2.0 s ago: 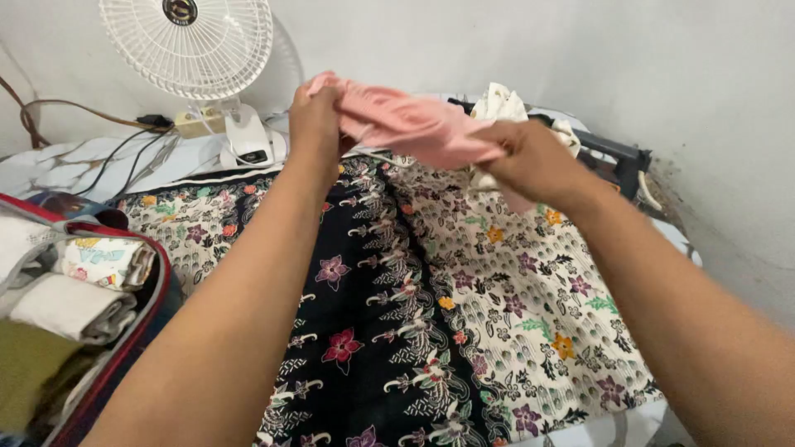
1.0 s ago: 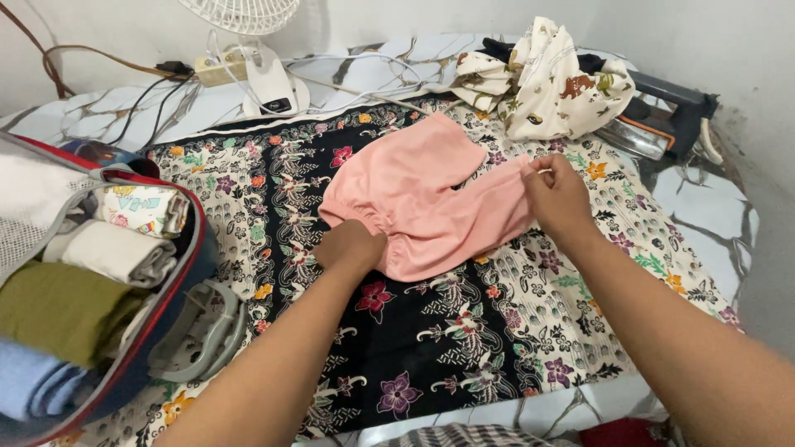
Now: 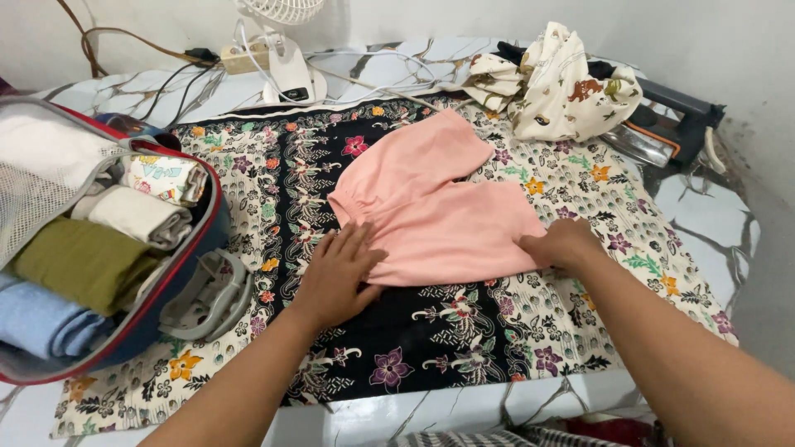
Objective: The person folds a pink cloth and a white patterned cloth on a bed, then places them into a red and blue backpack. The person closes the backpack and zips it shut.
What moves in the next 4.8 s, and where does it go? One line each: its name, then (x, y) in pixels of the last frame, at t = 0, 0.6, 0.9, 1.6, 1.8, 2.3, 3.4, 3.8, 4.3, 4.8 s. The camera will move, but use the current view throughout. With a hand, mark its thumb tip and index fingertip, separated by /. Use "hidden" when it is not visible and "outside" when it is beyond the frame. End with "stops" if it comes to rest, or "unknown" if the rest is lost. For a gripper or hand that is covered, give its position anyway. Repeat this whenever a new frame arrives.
pink baby pants: (429, 211) (432, 186) (414, 184) (393, 103) (412, 146) (402, 169) (388, 194) (388, 189) (395, 182) (395, 200)
left hand: (381, 282)/(381, 251) (381, 219)/(377, 234) (351, 216)/(344, 230) (331, 145)/(319, 125) (394, 214)/(386, 176) (340, 224)/(353, 205) (362, 220)/(357, 241) (365, 215)/(356, 228) (369, 231)/(370, 217) (378, 207)/(364, 232)
right hand: (520, 237)/(552, 251) (535, 109)/(538, 101) (456, 105)/(449, 97) (448, 79)/(446, 78) (494, 105)/(486, 91) (376, 256)/(369, 213) (420, 233)/(420, 220) (393, 252)/(387, 216) (403, 226)/(402, 217) (428, 213)/(423, 200)

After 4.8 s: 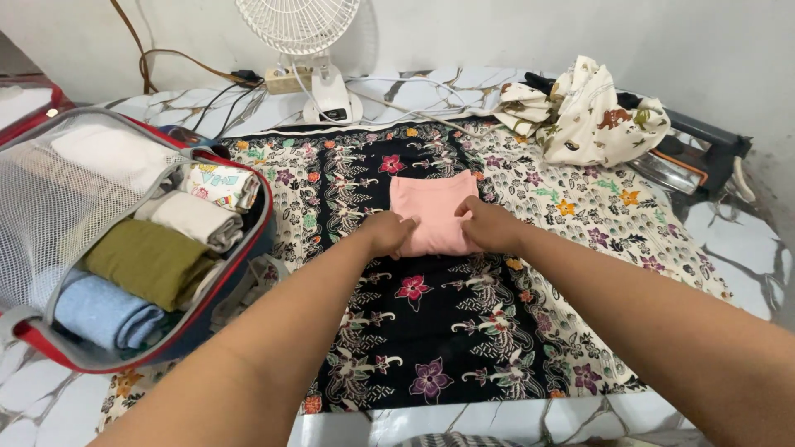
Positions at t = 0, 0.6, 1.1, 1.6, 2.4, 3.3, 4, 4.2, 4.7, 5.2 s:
pink baby pants: (435, 214) (435, 207) (436, 203) (436, 215) (428, 211) (436, 224) (290, 176) (223, 183) (152, 193) (195, 199)
left hand: (418, 220)/(401, 244) (426, 253)/(437, 226) (424, 241)/(421, 217) (421, 225)/(407, 212) (421, 247)/(413, 219) (417, 216)/(409, 210) (217, 143)/(208, 140) (144, 193)/(112, 175) (98, 186)/(84, 190) (189, 183)/(148, 155)
right hand: (468, 227)/(461, 215) (463, 225)/(464, 225) (464, 232)/(467, 209) (464, 223)/(456, 210) (458, 219)/(449, 203) (444, 234)/(452, 217) (293, 190)/(305, 182) (228, 198)/(251, 181) (120, 222)/(143, 186) (197, 238)/(206, 196)

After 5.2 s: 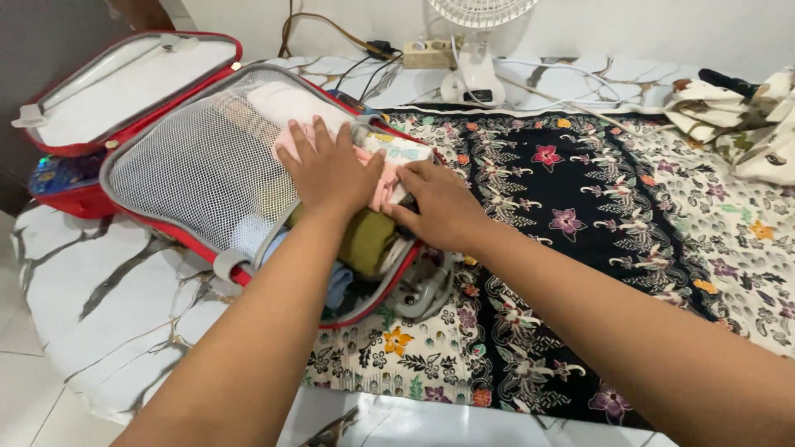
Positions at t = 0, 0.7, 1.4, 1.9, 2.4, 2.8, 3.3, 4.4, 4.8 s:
pink baby pants: (366, 171) (319, 177) stops
white dinosaur-print shorts: (704, 112) (704, 112) (704, 112) (687, 112) (686, 101) (581, 187) (606, 195) (637, 201) (627, 202)
left hand: (380, 155)/(342, 122) (506, 162)/(484, 120) (643, 212)/(621, 179) (636, 207)/(618, 178) (651, 155)/(613, 173) (554, 181)/(576, 181) (517, 216)/(490, 195) (534, 192)/(519, 200) (572, 190)/(558, 207)
right hand: (389, 211)/(398, 170) (564, 238)/(566, 203) outside (716, 134)/(704, 120) (728, 103)/(706, 108) (663, 208)/(665, 239) (678, 187)/(668, 166) (784, 237)/(766, 239) (699, 229)/(702, 245)

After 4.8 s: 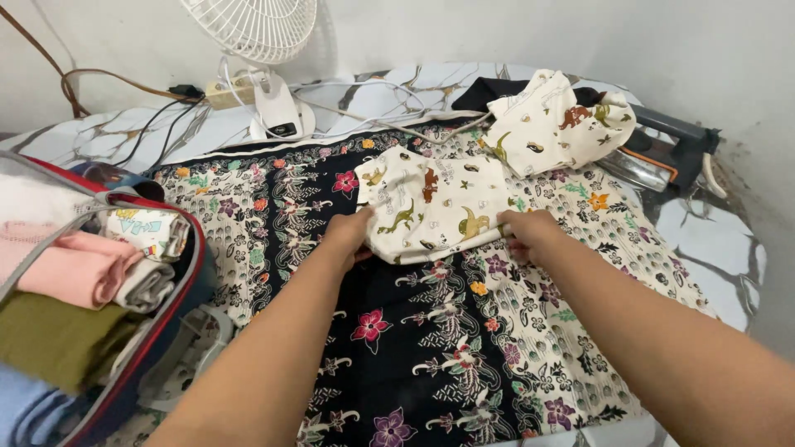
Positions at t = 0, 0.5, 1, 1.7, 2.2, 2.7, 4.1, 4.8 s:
white dinosaur-print shorts: (432, 205) (439, 231) (403, 240) (347, 229) (340, 228) (341, 249) (378, 227) (383, 235)
left hand: (374, 207)/(374, 223) (369, 234)/(371, 250) (358, 225)/(367, 251) (302, 187)/(300, 162) (345, 275)/(345, 250) (327, 302)/(333, 284) (336, 304)/(343, 290) (347, 273)/(347, 265)
right hand: (500, 216)/(507, 230) (520, 200)/(514, 196) (403, 236)/(394, 216) (423, 242)/(419, 235) (408, 259)/(370, 230) (410, 263)/(392, 254) (434, 183)/(438, 156) (398, 272)/(402, 273)

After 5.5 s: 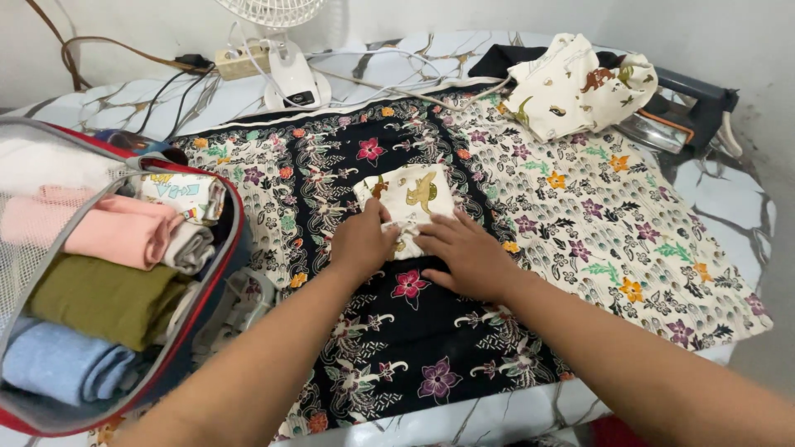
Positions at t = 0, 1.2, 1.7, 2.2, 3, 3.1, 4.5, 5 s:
white dinosaur-print shorts: (407, 209) (422, 211) (417, 213) (421, 227) (251, 163) (232, 163) (176, 165) (209, 184)
left hand: (397, 231)/(384, 218) (407, 216)/(383, 207) (405, 229)/(393, 206) (410, 215)/(383, 217) (143, 188)/(72, 158) (143, 194)/(79, 157) (153, 184)/(120, 147) (159, 185)/(117, 155)
right hand: (428, 270)/(420, 235) (435, 245)/(434, 222) (440, 205)/(447, 204) (429, 231)/(443, 224) (225, 148)/(245, 158) (211, 150)/(240, 164) (157, 192)/(148, 179) (199, 242)/(199, 197)

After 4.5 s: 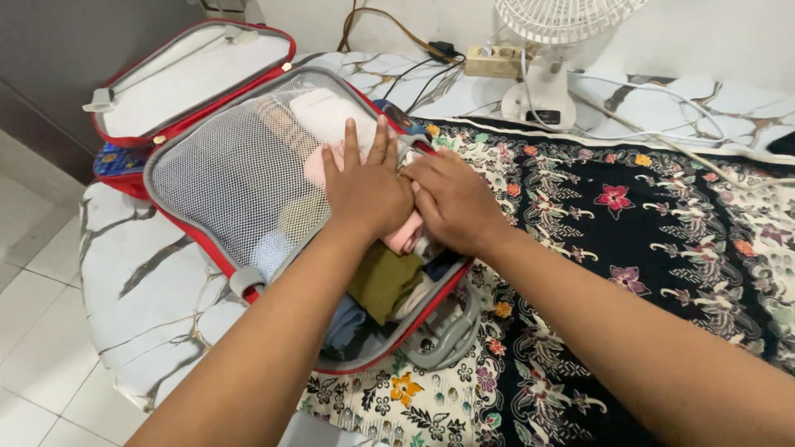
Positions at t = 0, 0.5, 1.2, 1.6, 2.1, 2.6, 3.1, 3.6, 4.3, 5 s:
white dinosaur-print shorts: (416, 159) (436, 187) (411, 185) stops
white dinosaur-print shirt: outside outside outside outside (742, 288) (726, 282) (623, 250) (612, 257) (633, 266) (758, 85)
left hand: (406, 176)/(389, 131) (411, 179)/(385, 137) (727, 292)/(692, 232) (736, 323)/(696, 272) (673, 253)/(665, 268) (752, 309)/(691, 304) (587, 263)/(594, 259) (591, 241)/(589, 247) (559, 211)/(546, 175) (677, 40)/(682, 40)
right hand: (418, 189)/(411, 173) (439, 253)/(442, 204) outside outside outside/(786, 318) outside/(793, 295) outside/(776, 335) (757, 345)/(762, 283) outside outside

